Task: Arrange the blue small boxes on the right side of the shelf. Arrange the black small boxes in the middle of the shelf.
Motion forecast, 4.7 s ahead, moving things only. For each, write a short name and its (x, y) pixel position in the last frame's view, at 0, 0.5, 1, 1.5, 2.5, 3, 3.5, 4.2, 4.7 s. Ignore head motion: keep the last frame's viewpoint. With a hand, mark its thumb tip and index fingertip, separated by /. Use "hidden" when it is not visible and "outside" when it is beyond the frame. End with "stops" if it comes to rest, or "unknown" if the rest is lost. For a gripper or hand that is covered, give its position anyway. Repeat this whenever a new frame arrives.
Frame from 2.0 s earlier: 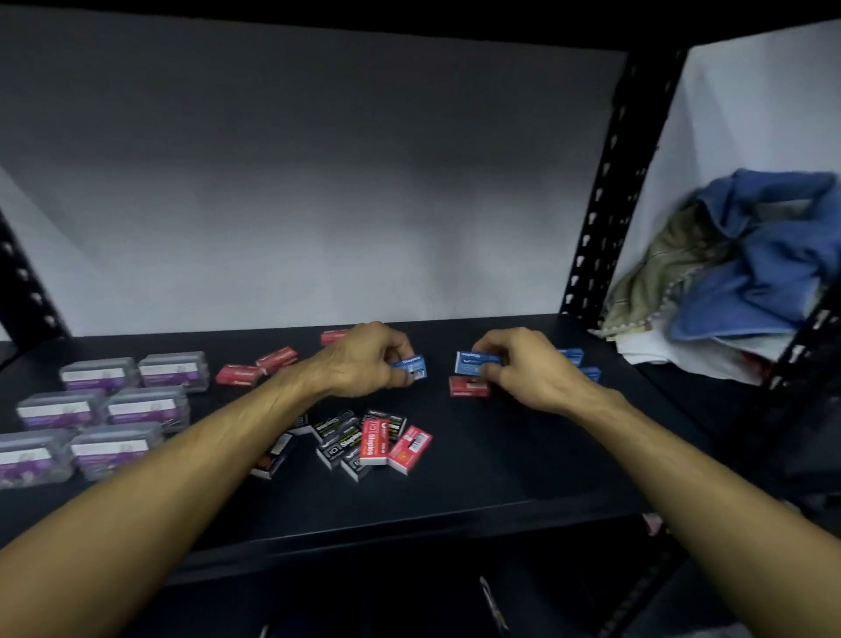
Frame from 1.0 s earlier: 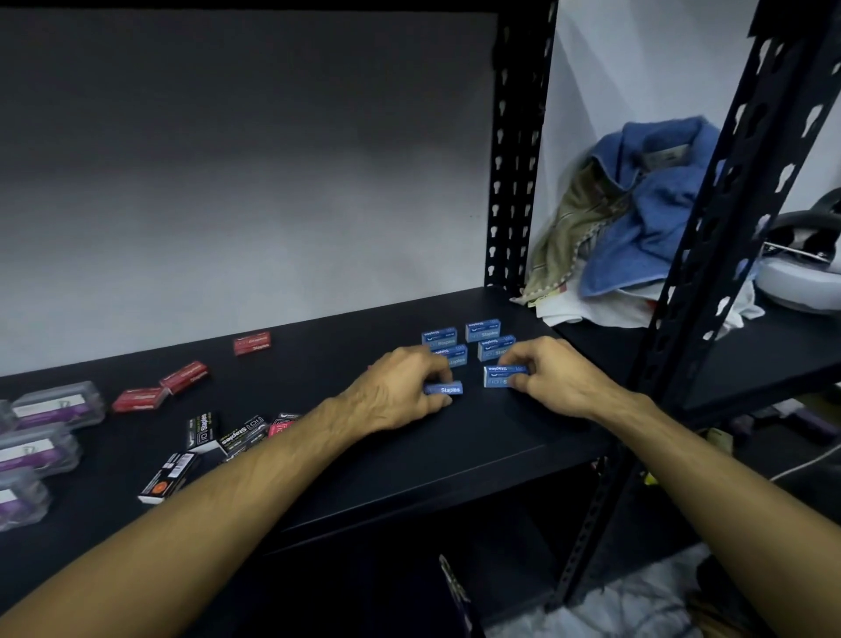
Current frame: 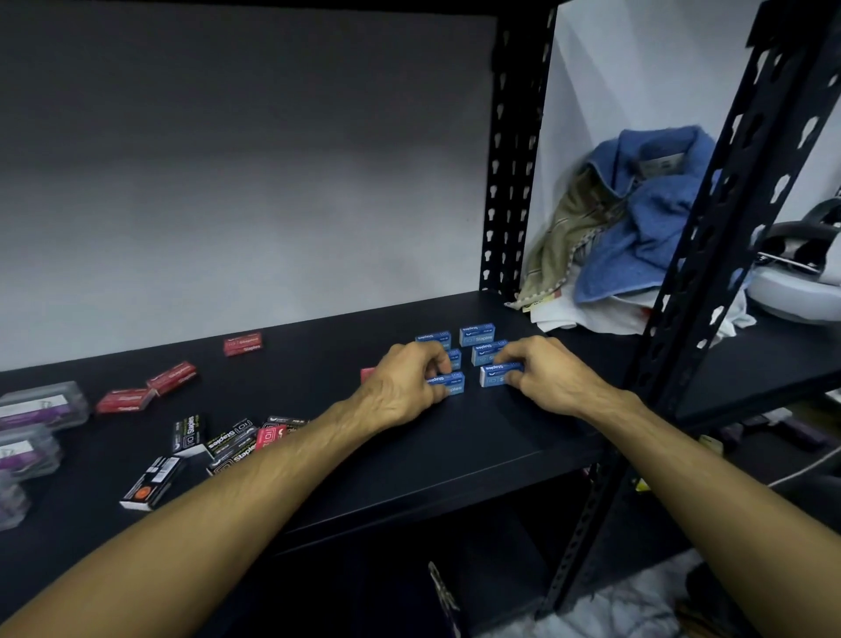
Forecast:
small black staple box: (230, 438) (230, 438) (230, 438) (230, 438) (240, 433) (239, 424) (252, 409) (240, 403) (276, 377)
small black staple box: (285, 424) (285, 424) (285, 424) (285, 424) (284, 413) (284, 410) (292, 401) (300, 397) (338, 355)
left hand: (445, 388)/(445, 376) (455, 383)/(453, 368) (397, 348)/(392, 347) (235, 384)/(231, 382) (234, 441)/(232, 426) (236, 435)/(238, 410) (256, 417)/(263, 400) (234, 412)/(246, 394) (269, 384)/(282, 367)
right hand: (507, 371)/(492, 367) (510, 368)/(494, 360) (490, 341)/(489, 325) (352, 367)/(349, 355) (285, 417)/(286, 401) (288, 418)/(285, 394) (301, 407)/(294, 390) (307, 400)/(298, 381) (349, 353)/(341, 347)

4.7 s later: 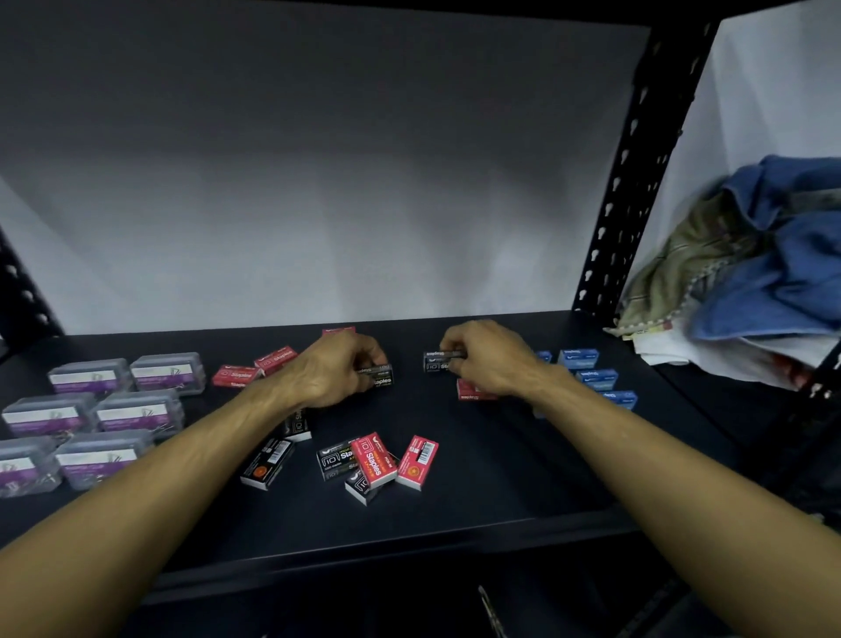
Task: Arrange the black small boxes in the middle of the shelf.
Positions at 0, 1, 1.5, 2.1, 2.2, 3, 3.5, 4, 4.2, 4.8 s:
small black staple box: (376, 375) (427, 370) (431, 370) stops
small black staple box: (442, 362) (475, 371) stops
small black staple box: (267, 462) (267, 462) (267, 462) (267, 462) (267, 462) (267, 462) (270, 461) (282, 440) (286, 428) (272, 417)
small black staple box: (297, 425) (297, 425) (297, 425) (297, 425) (297, 425) (297, 425) (293, 420) (321, 431) (323, 424) (332, 415)
left hand: (370, 381)/(383, 365) (422, 372)/(434, 361) (424, 373)/(437, 360) (422, 371)/(426, 346) (415, 369)/(420, 344) (275, 418)/(278, 394) (289, 472)/(269, 438) (277, 452)/(288, 424) (274, 433)/(290, 416) (262, 410)/(287, 395)
right hand: (451, 361)/(442, 354) (479, 374)/(472, 361) (482, 364)/(474, 357) (482, 363)/(473, 343) (481, 360)/(474, 340) (308, 408)/(311, 397) (273, 418)/(289, 396) (301, 410)/(335, 398) (322, 392)/(318, 388) (334, 429)/(329, 395)

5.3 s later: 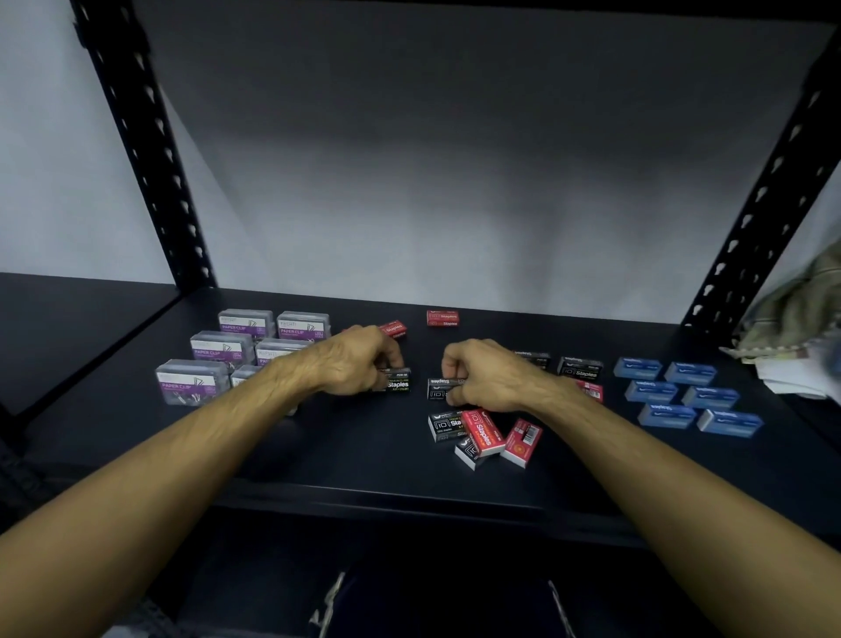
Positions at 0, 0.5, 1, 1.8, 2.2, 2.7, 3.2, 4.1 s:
small black staple box: (392, 380) (392, 383) (453, 368) (521, 373) (528, 378) stops
small black staple box: (445, 388) (445, 387) (537, 360) (579, 368) (583, 387) stops
small red staple box: (590, 391) (590, 391) (590, 391) (590, 391) (590, 391) (590, 391) (590, 391) (588, 410)
left hand: (384, 381)/(399, 369) (388, 386)/(396, 377) (449, 374)/(458, 363) (522, 375)/(528, 364) (527, 382)/(534, 369) (531, 379)/(540, 371) (533, 379)/(542, 366) (522, 369)/(513, 371)
right hand: (446, 399)/(448, 381) (446, 392)/(442, 379) (547, 365)/(540, 359) (590, 375)/(586, 363) (593, 388)/(580, 377) (589, 383)/(578, 373) (589, 383)/(578, 372) (601, 397)/(596, 391)

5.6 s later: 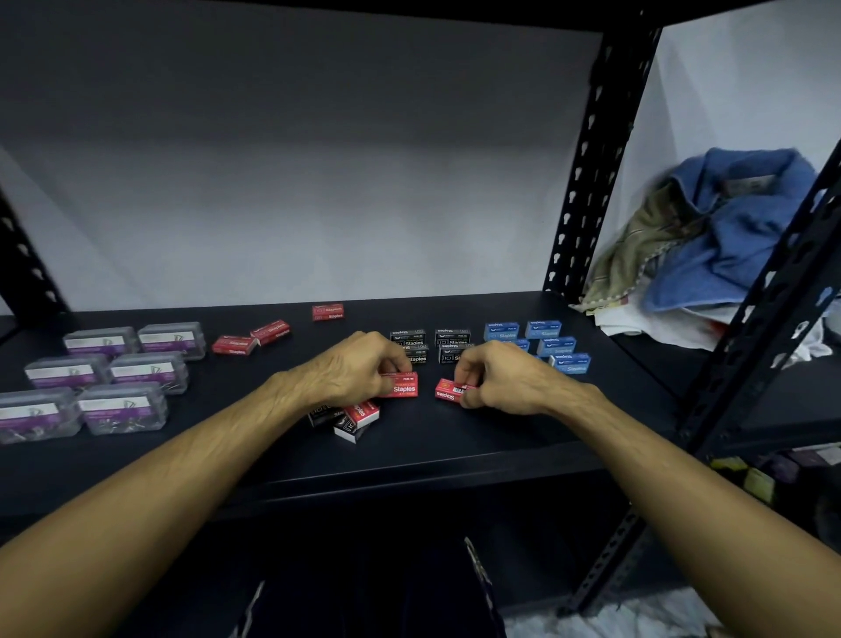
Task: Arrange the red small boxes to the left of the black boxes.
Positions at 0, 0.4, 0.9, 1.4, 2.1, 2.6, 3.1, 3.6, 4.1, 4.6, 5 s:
small red staple box: (452, 391) (453, 380) (454, 380) (400, 355) (332, 337) stops
small red staple box: (401, 384) (394, 382) (398, 382) (325, 349) (287, 343) (295, 344) (289, 343) stops
small red staple box: (269, 332) (269, 332) (269, 332) hidden hidden hidden hidden (275, 330) (276, 329) (272, 321) (264, 311)
left hand: (394, 386)/(410, 373) (390, 381)/(404, 365) (396, 385)/(407, 377) (322, 354)/(328, 344) (282, 347)/(288, 341) (291, 347)/(298, 340) (290, 336)/(290, 319) (276, 327)/(269, 320) (273, 337)/(269, 329) (263, 327)/(270, 318) (248, 319)/(259, 312)
right hand: (459, 401)/(457, 386) (465, 381)/(454, 368) (456, 386)/(454, 377) (410, 362)/(407, 356) (339, 343)/(336, 331) (339, 342)/(335, 329) (327, 334)/(333, 329) (328, 305)/(321, 310) (331, 315)/(330, 306) (337, 315)/(328, 307) (336, 306)/(327, 297)

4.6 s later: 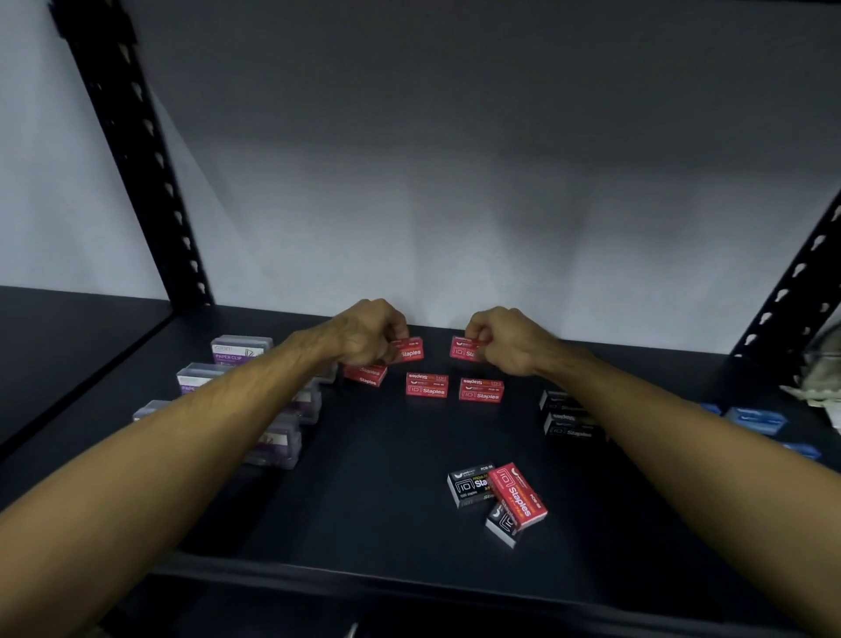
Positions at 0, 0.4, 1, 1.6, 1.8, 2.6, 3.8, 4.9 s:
small red staple box: (518, 495) (518, 495) (518, 495) (518, 495) (518, 495) (518, 495) (506, 448) (483, 447)
small red staple box: (465, 349) (481, 345) (491, 410) (478, 419) stops
small red staple box: (406, 350) (407, 349) (428, 415) (426, 418) (427, 419) (430, 425) stops
small red staple box: (365, 374) (365, 374) (365, 374) (365, 374) (365, 374) (369, 376) (412, 374) (426, 450)
left hand: (397, 357)/(405, 346) (391, 352)/(403, 345) (418, 407)/(425, 392) (417, 411)/(423, 395) (419, 411)/(424, 397) (375, 376)/(378, 352) (407, 394)/(409, 364) (428, 455)/(435, 432)
right hand: (478, 354)/(466, 341) (491, 353)/(482, 340) (504, 417)/(492, 398) (493, 423)/(478, 404) (493, 422)/(479, 404) (487, 458)/(511, 455) (491, 458)/(488, 426) (487, 451)/(476, 441)

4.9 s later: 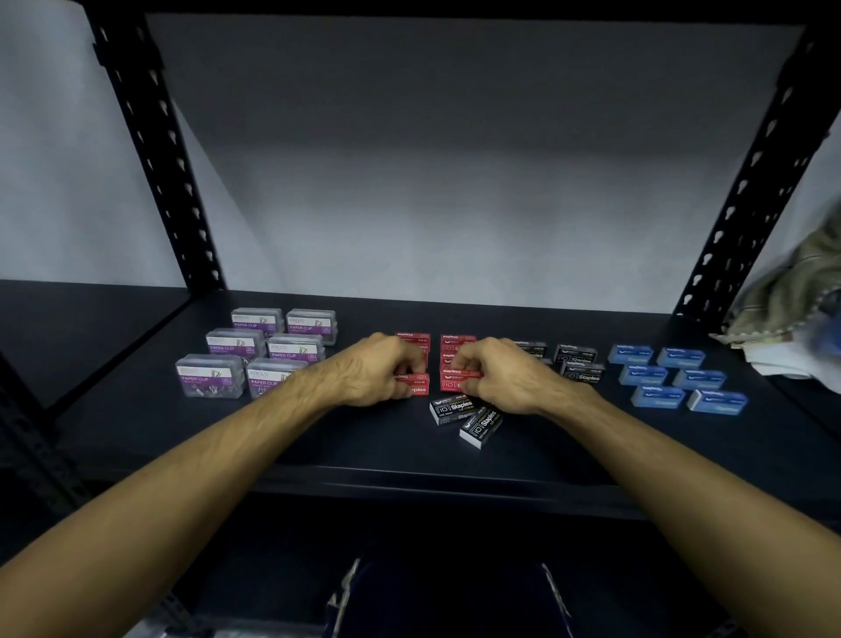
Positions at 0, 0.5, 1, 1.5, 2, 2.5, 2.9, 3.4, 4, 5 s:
small black staple box: (452, 409) (452, 409) (452, 409) (452, 409) (449, 407) (444, 409) (438, 414) (437, 417) (489, 386) (532, 387)
small black staple box: (481, 426) (481, 426) (481, 426) (481, 426) (478, 431) (491, 434) (493, 427) (495, 430) (557, 403) (593, 393)
left hand: (414, 390)/(419, 373) (408, 387)/(416, 373) (407, 382)/(416, 370) (428, 368)/(422, 346) (460, 417)/(456, 406) (448, 420)/(455, 398) (440, 432)/(454, 408) (435, 428)/(449, 409) (490, 397)/(495, 387) (533, 389)/(536, 371)
right hand: (461, 383)/(452, 376) (463, 385)/(450, 381) (460, 384)/(447, 373) (474, 381)/(469, 366) (489, 420)/(472, 404) (495, 436)/(488, 406) (501, 435)/(489, 411) (501, 438)/(494, 414) (564, 404)/(558, 395) (614, 389)/(591, 378)

